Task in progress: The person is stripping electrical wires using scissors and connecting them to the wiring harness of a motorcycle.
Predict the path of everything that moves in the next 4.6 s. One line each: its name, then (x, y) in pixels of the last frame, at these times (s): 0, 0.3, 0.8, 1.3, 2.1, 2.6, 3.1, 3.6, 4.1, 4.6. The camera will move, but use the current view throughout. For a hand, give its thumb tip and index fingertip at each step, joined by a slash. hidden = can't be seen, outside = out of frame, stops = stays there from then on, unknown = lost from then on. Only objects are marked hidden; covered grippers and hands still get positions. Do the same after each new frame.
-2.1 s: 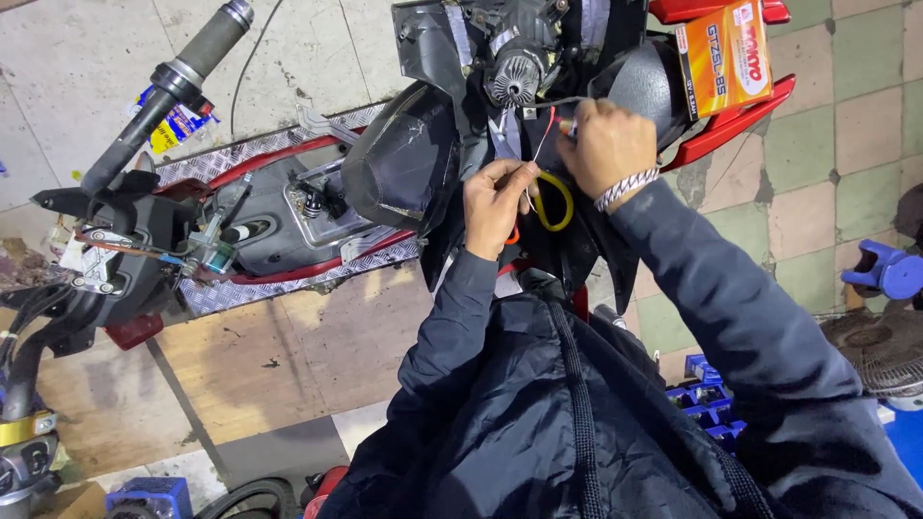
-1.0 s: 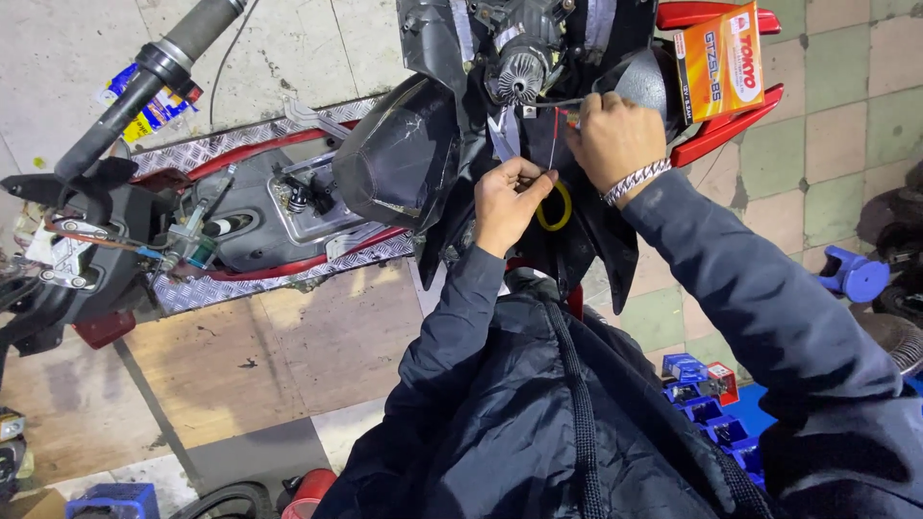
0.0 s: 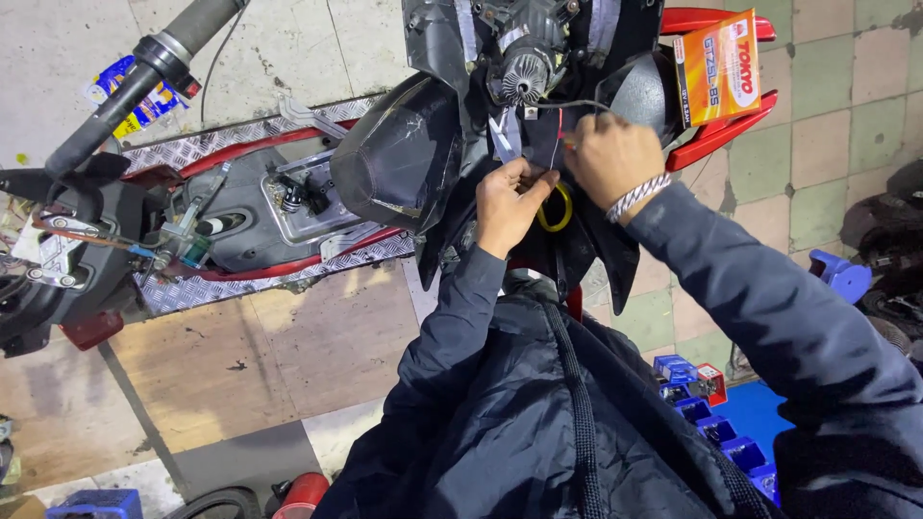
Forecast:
scissors with red and yellow handles: (541, 202) (541, 202) (541, 202) (541, 202) (541, 202) (541, 202) (541, 202) (566, 189) (645, 262) (730, 183)
white and orange lighter: (568, 140) (567, 151) (565, 207) (598, 195) (651, 192) (666, 194) (604, 154) (597, 162) stops
black headlight cable with red and white wires: (561, 115) (560, 117) (564, 118) (560, 119) (580, 114) (585, 117) (593, 117) (582, 114) (583, 108) (621, 98)
left hand: (553, 176)/(548, 180) (553, 175)/(547, 177) (529, 191)/(529, 187) (525, 210)/(526, 216) (553, 196)/(547, 196) (567, 185)/(566, 173) (546, 154)/(554, 152) (543, 132)/(537, 123) (545, 130)/(543, 121) (583, 141)/(580, 133)
right hand: (572, 156)/(589, 132) (571, 164)/(589, 142) (550, 212)/(555, 199) (533, 180)/(541, 194) (553, 171)/(555, 182) (564, 164)/(559, 179) (539, 187)/(565, 137) (523, 207)/(531, 177) (556, 290)/(598, 229) (587, 214)/(627, 175)

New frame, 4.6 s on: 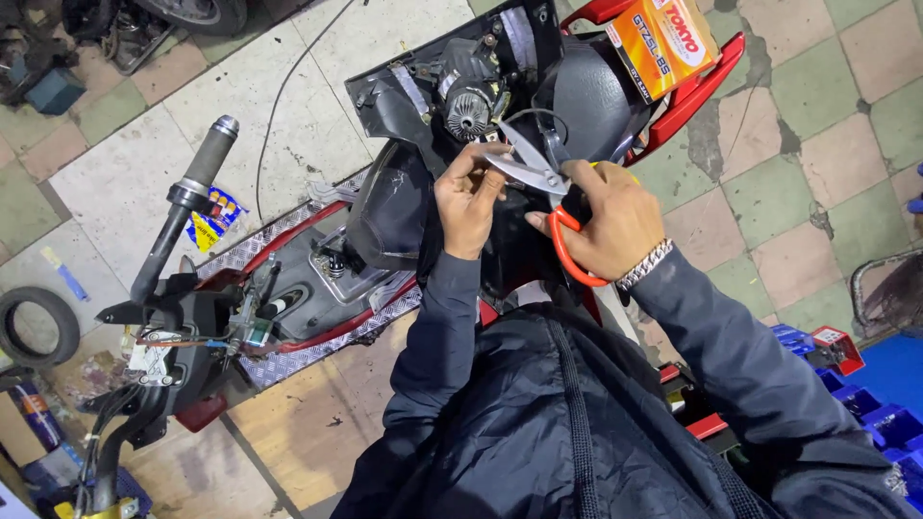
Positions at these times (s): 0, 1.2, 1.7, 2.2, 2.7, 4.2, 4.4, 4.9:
scissors with red and yellow handles: (557, 185) (555, 175) (552, 169) (551, 167) (559, 167) (556, 170) stops
left hand: (504, 161)/(504, 153) (514, 161)/(509, 158) (505, 160)/(505, 161) (506, 157)/(506, 155) (512, 143)/(515, 139) (499, 147)/(499, 145) stops
right hand: (536, 222)/(565, 175) (545, 208)/(564, 170) (543, 199)/(561, 157) (540, 192)/(553, 155) (538, 191)/(544, 168) (539, 196)/(555, 158) stops

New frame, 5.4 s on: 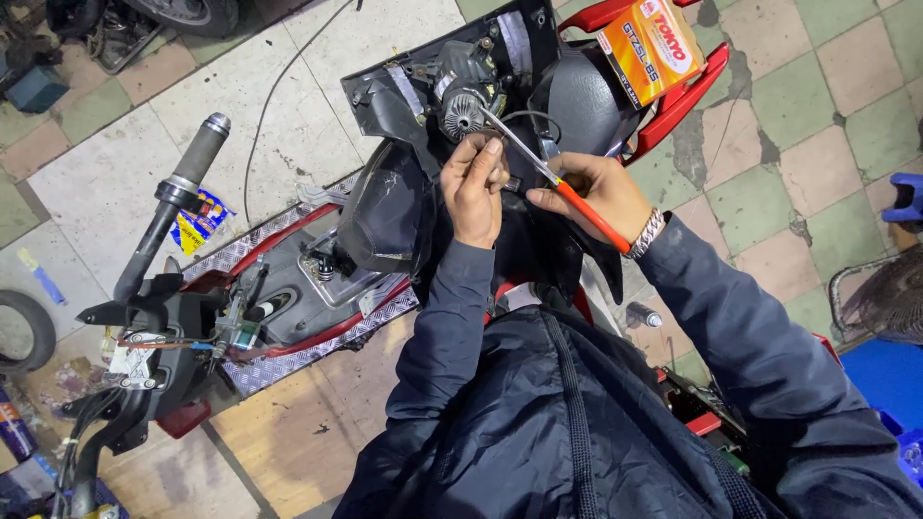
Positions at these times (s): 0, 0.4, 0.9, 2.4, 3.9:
scissors with red and yellow handles: (549, 173) (548, 170) (514, 278) (511, 255) (511, 255)
black headlight cable with red and white wires: (526, 112) (531, 113) (513, 107) (494, 108) (494, 108)
wire harness with white connector: hidden hidden (583, 161) (578, 171) (496, 148)
left hand: (498, 143)/(500, 143) (494, 140)/(501, 137) (471, 142)/(483, 135) (542, 184)/(542, 174) (537, 182)/(534, 179)
right hand: (526, 195)/(532, 180) (533, 189)/(539, 200) (514, 313)/(519, 270) (580, 193)/(581, 189) (503, 153)/(492, 131)

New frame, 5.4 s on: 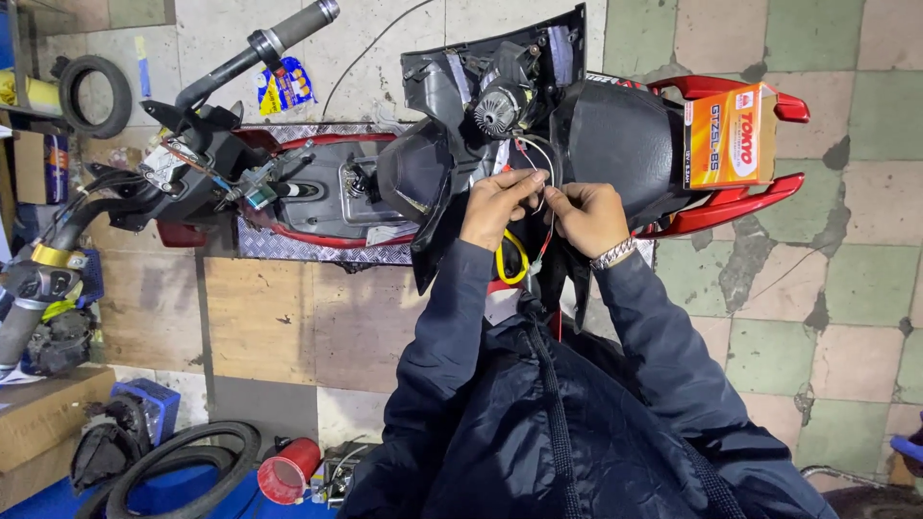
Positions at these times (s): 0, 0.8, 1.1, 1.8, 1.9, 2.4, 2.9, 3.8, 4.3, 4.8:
black headlight cable with red and white wires: (539, 143) (536, 144) (532, 150) (498, 158) (496, 158) (496, 160) stops
wire harness with white connector: (551, 219) (557, 238) (557, 231) (512, 251) (511, 253) (519, 266) (516, 272) stops
left hand: (541, 177)/(540, 172) (547, 173)/(545, 171) (548, 177)/(546, 177) (497, 213)/(504, 210) (492, 215)/(500, 212) (494, 224)/(499, 220) (490, 226)/(497, 227) (487, 227)/(497, 230) (489, 229)/(492, 229) (489, 225)/(489, 223)
right hand: (549, 187)/(547, 209) (553, 205)/(542, 208) (551, 209)/(539, 221) (502, 185)/(501, 183) (496, 185)/(492, 182) (486, 191)/(490, 197) (482, 208)/(484, 203) (480, 215)/(497, 226) stops

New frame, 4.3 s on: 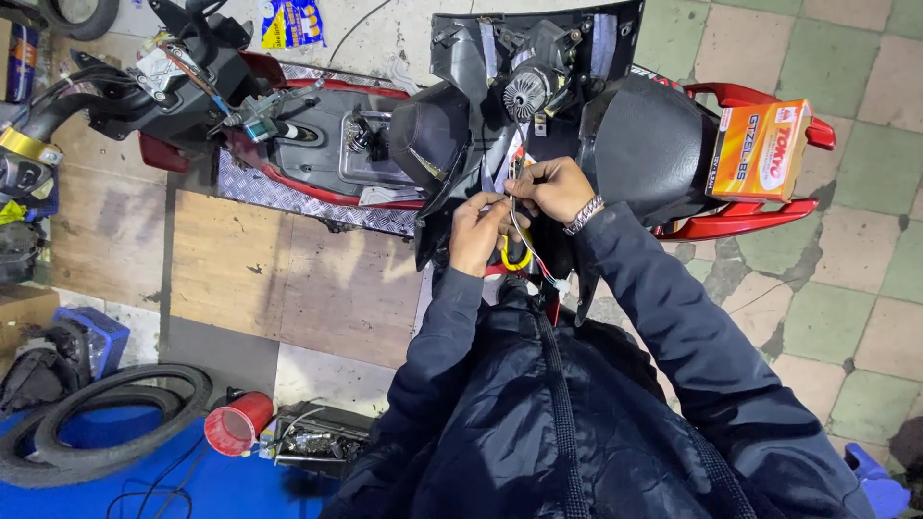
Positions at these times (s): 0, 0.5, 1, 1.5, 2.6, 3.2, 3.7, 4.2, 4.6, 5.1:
scissors with red and yellow handles: (508, 248) (508, 248) (508, 248) (508, 248) (503, 248) (507, 234) (504, 227) (510, 228) (504, 235) (507, 236)
wire harness with white connector: (526, 245) (522, 244) (513, 237) (509, 230) (443, 209) (430, 216) stops
left hand: (508, 202)/(511, 202) (507, 198)/(507, 196) (505, 193)/(506, 193) (498, 189)/(499, 186) (485, 160)/(486, 159) stops
right hand: (506, 185)/(519, 196) (507, 181)/(520, 194) (507, 177)/(519, 188) (519, 176)/(524, 185) (474, 282)/(525, 242) (476, 225)/(496, 217) (469, 216)/(486, 211) (478, 221)/(488, 222) (474, 235)/(490, 230) (478, 236)/(502, 226)

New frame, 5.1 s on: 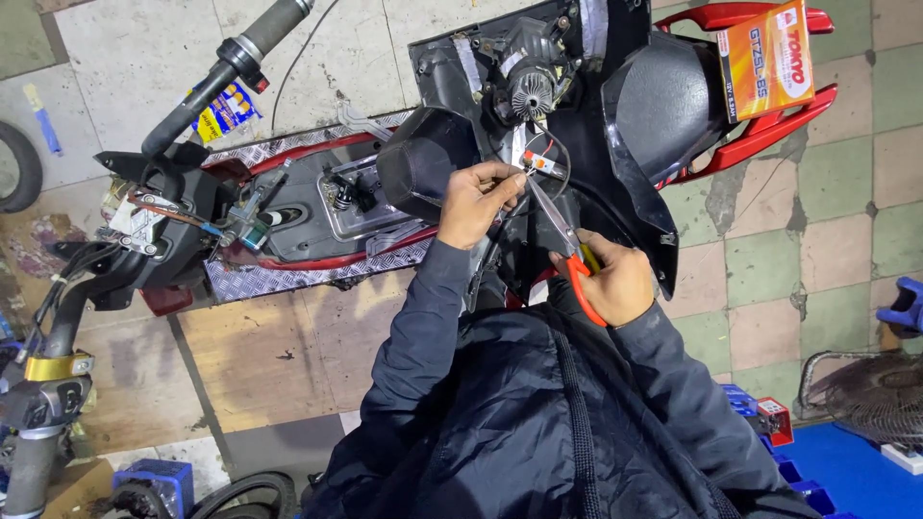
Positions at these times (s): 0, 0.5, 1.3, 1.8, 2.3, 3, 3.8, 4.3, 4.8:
wire harness with white connector: (480, 262) (475, 265) hidden hidden hidden (482, 271) (523, 215) stops
left hand: (521, 177)/(521, 175) (518, 176)/(518, 171) (538, 185)/(537, 175) (534, 186)/(531, 175) (531, 188)/(532, 180) (533, 192)/(533, 183) (528, 190)/(530, 188) (529, 189)/(532, 192) (532, 183)/(539, 184)
right hand: (549, 259)/(566, 238) (553, 258)/(569, 234) (559, 259)/(574, 240) (559, 255)/(576, 232) (558, 255)/(577, 231) (552, 263)/(557, 250) (550, 259)/(564, 240) (548, 257)/(557, 247) (548, 259)/(548, 259)

